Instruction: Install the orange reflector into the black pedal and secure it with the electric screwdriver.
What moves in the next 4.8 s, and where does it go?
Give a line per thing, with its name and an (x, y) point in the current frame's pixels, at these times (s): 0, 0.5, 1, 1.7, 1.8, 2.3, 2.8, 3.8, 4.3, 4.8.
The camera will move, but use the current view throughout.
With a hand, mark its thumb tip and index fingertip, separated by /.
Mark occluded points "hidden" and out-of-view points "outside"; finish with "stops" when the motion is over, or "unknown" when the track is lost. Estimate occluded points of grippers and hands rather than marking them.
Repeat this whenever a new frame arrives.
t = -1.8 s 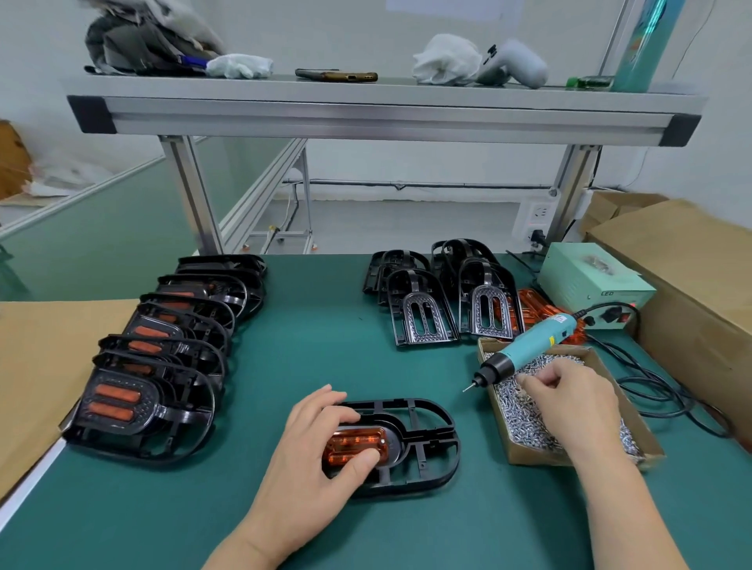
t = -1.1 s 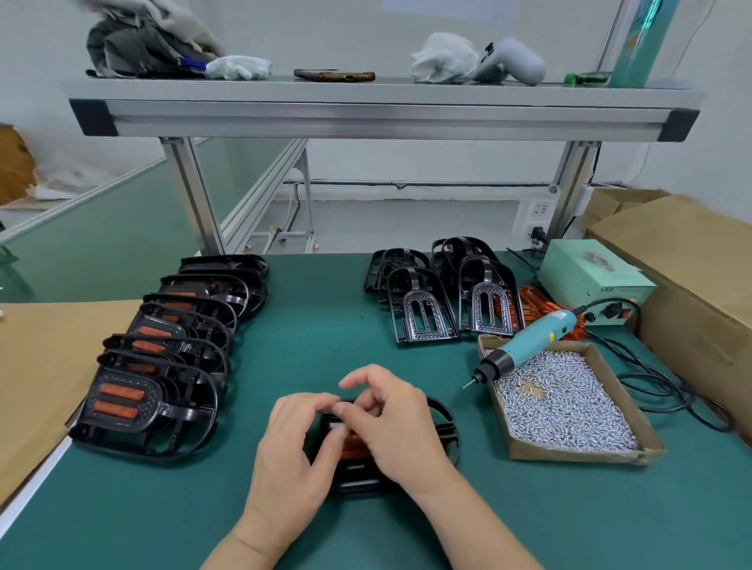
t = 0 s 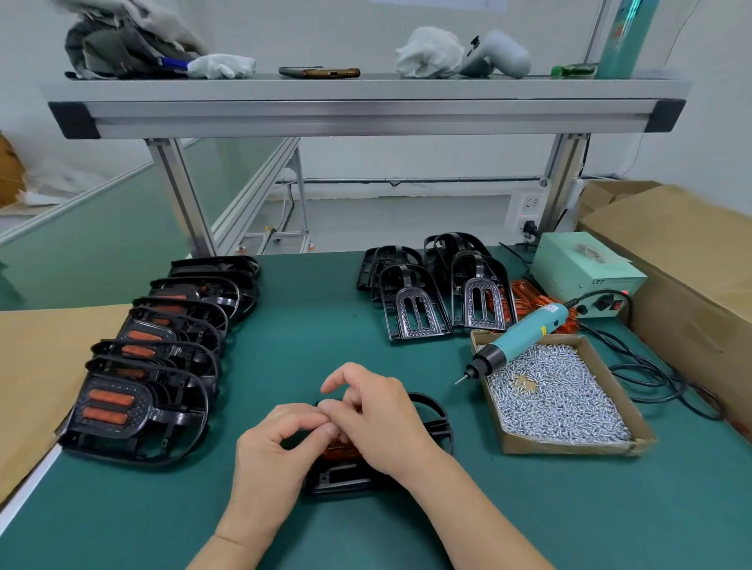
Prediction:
teal electric screwdriver: (517, 340) (517, 340) (516, 338) (527, 318) (500, 321) (404, 347) (399, 324) (409, 325) (406, 328) (407, 335)
left hand: (332, 431)/(336, 428) (327, 429)/(324, 429) (325, 418)/(331, 419) (324, 424)/(329, 415) (323, 420)/(327, 412) (300, 401)/(309, 413) (299, 403)/(308, 411) (306, 409)/(301, 407) stops
right hand: (322, 397)/(324, 390) (458, 320)/(478, 316) (497, 329)/(529, 336) (484, 308)/(501, 297) (464, 303)/(468, 292) (385, 306)/(362, 305) (378, 300)/(371, 293) (382, 297)/(399, 301) (382, 299)/(400, 304) (386, 303)/(401, 312)

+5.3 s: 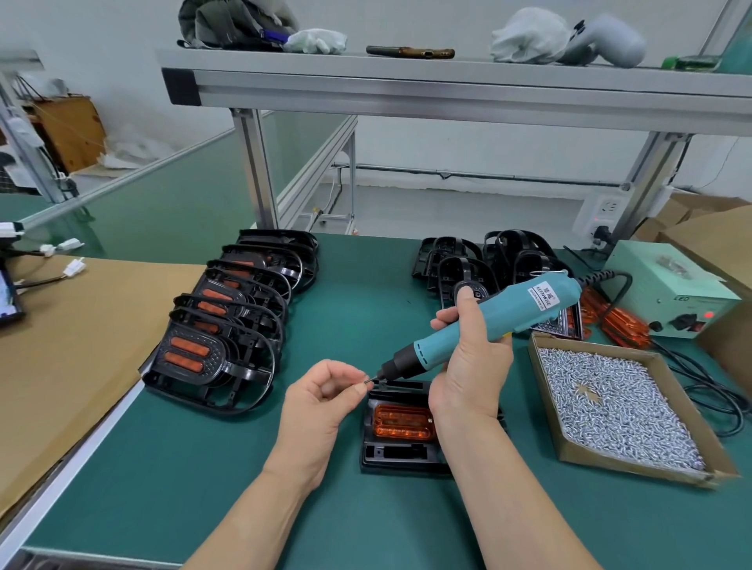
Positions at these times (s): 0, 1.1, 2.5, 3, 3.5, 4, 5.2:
teal electric screwdriver: (483, 326) (459, 303) (453, 313) (528, 301) (580, 343) (574, 352) (562, 350)
left hand: (366, 388)/(363, 378) (364, 396)/(381, 370) stops
right hand: (461, 290)/(471, 302) (418, 285)/(424, 300) (410, 297)/(421, 314) (521, 260)/(515, 275) (591, 314)/(581, 326) (592, 322)/(583, 340) (594, 334)/(590, 372)

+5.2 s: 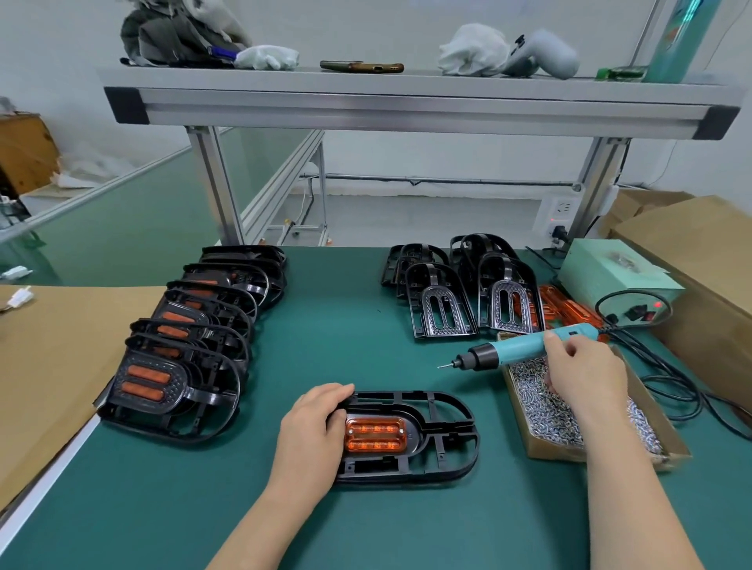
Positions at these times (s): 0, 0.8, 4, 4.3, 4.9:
black pedal with orange reflector: (403, 438) (399, 434) (161, 438) stops
left hand: (334, 410)/(352, 387) (396, 496)/(375, 369) (373, 442)/(372, 410) (366, 432)/(362, 409) (364, 428)/(365, 409)
right hand: (554, 330)/(553, 367) (544, 328)/(542, 358) (313, 333)/(333, 321) (398, 316)/(425, 292) (414, 311)/(436, 289)

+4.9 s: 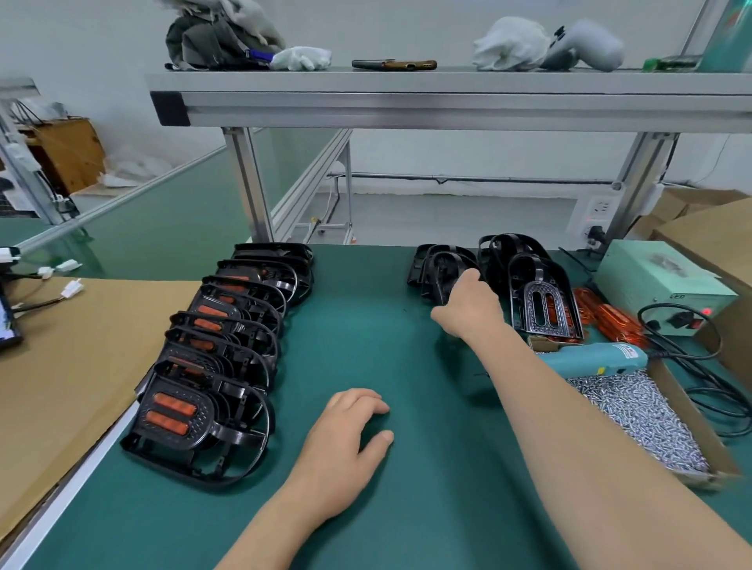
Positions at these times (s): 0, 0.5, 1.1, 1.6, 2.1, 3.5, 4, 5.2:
black pedal frame: (464, 296) (379, 343) (380, 384) (398, 406) (426, 414) (441, 440) (436, 445) (436, 445)
orange reflector: hidden hidden hidden hidden hidden (507, 297) (410, 377) (394, 400)
left hand: (390, 427)/(390, 408) (385, 413)/(331, 343) (393, 423)/(344, 362) (379, 450)/(364, 358) (371, 456)/(388, 369) (414, 465)/(386, 451) (403, 434)/(380, 380) (413, 447)/(377, 370)
right hand: (442, 312)/(464, 290) (377, 385)/(379, 347) (388, 411)/(375, 400) (455, 333)/(459, 345) (591, 299)/(587, 300) (517, 299)/(511, 296) (420, 373)/(411, 370) (404, 391)/(397, 373)

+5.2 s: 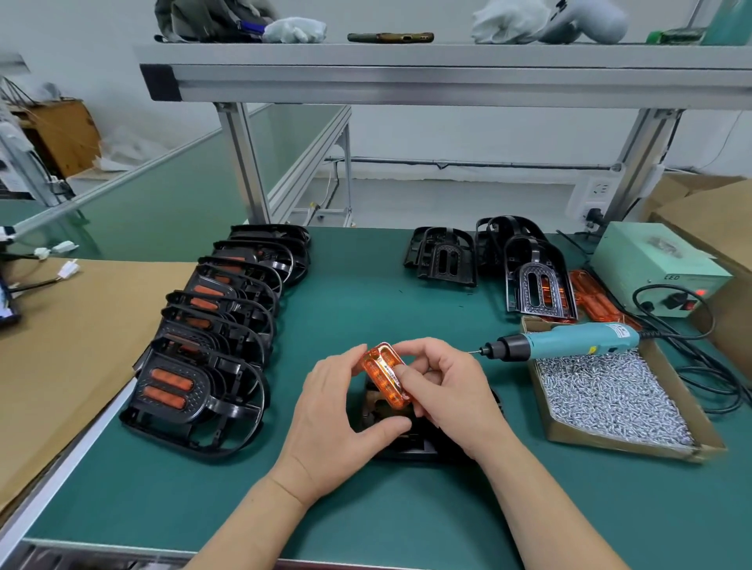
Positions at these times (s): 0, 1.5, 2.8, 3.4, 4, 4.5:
orange reflector: (387, 376) (400, 395) (400, 406) (398, 409) stops
left hand: (405, 420)/(371, 347) (392, 413)/(390, 372) (368, 394)/(379, 392) (371, 401)/(376, 406) (362, 403)/(380, 396) (364, 405)/(374, 397)
right hand: (397, 368)/(390, 350) (421, 384)/(411, 380) (417, 395)/(420, 401) (412, 400)/(413, 402) (412, 398)/(415, 401) (411, 394)/(414, 399)

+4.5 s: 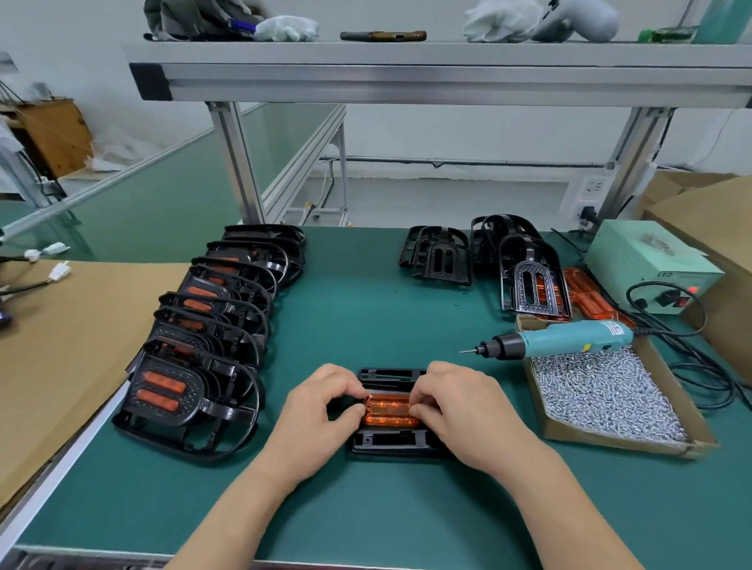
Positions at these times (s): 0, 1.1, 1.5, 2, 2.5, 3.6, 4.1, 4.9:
teal electric screwdriver: (557, 340) (557, 340) (557, 340) (557, 340) (557, 340) (555, 339) (569, 327) (511, 302)
black pedal frame: (421, 415) (434, 421) stops
small silver screw: hidden hidden hidden (479, 350) (364, 369) hidden hidden (390, 381)
left hand: (359, 406)/(370, 398) (379, 407)/(390, 402) (375, 392)/(385, 391) (376, 392)/(384, 378) (361, 381)/(369, 369) (355, 384)/(350, 385) (362, 384)/(361, 376) (380, 383)/(392, 390)
right hand: (406, 394)/(409, 400) (553, 396)/(551, 395) (551, 387)/(556, 393) (486, 361)/(486, 355) (374, 361)/(373, 353) (553, 337)/(554, 333) (556, 289)/(565, 295) (486, 263)/(490, 276)

